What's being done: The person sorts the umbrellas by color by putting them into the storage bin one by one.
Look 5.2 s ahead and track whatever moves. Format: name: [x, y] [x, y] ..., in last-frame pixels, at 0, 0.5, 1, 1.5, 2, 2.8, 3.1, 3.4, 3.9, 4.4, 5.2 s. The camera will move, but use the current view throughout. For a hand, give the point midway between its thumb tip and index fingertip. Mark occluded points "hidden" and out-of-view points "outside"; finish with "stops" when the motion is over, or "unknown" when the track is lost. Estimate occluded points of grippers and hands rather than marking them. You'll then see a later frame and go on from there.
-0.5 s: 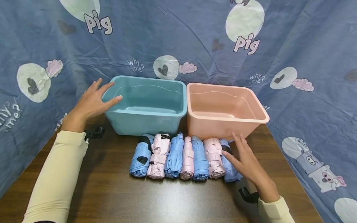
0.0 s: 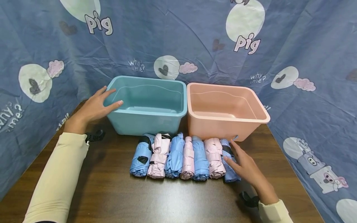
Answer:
blue folded umbrella with black patch: [229, 162] [229, 162] [230, 161] [229, 161] [234, 159] [237, 145] [230, 131] [220, 119] [201, 103] [190, 96] [176, 95]
left hand: [113, 95] [110, 95] [109, 95] [108, 94] stops
right hand: [221, 148] [221, 152] [220, 152] [221, 152] [227, 150] [230, 135] [224, 121] [215, 109] [198, 91] [187, 84] [171, 85]

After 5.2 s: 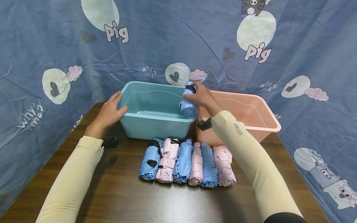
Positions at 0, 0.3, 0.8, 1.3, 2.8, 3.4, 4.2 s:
blue folded umbrella with black patch: [190, 100] [187, 101] [186, 105] [169, 113] stops
right hand: [182, 91] [180, 91] [178, 95] [179, 93] [202, 100] [221, 114] [226, 144]

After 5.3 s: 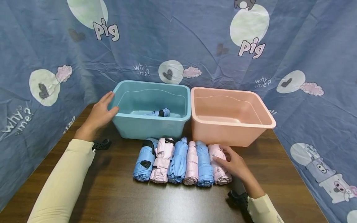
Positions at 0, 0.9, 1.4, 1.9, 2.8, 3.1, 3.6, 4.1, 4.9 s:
pink folded umbrella: [219, 164] [220, 164] [221, 163] [223, 158] [227, 131] [224, 114] [215, 100] [207, 101] hidden
right hand: [211, 152] [211, 152] [214, 151] [216, 147] [222, 120] [220, 103] [211, 91] [204, 92] unknown

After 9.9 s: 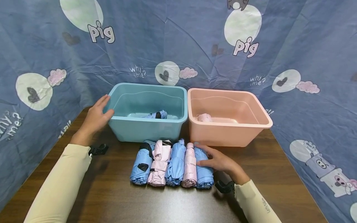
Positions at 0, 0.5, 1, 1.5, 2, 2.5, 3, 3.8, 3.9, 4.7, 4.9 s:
plain blue folded umbrella: [204, 166] [206, 164] [208, 160] [208, 152] [203, 138] [189, 110] [180, 101] [172, 116] stops
right hand: [191, 153] [193, 152] [197, 148] [197, 140] [191, 123] [179, 96] [170, 88] [170, 90] [171, 90] [175, 93] [177, 95]

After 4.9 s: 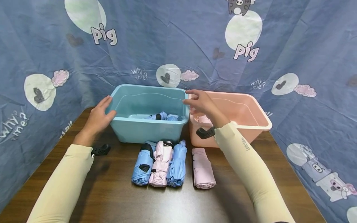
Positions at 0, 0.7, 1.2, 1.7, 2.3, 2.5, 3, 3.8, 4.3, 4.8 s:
flat pink folded umbrella: [203, 168] [203, 168] [203, 168] [203, 168] [203, 168] [203, 168] [203, 168] [199, 168] [201, 165] [205, 159]
right hand: [179, 97] [189, 108] [196, 123] [199, 137] [199, 148] [198, 151] [193, 157] [188, 157] [190, 154] [195, 149]

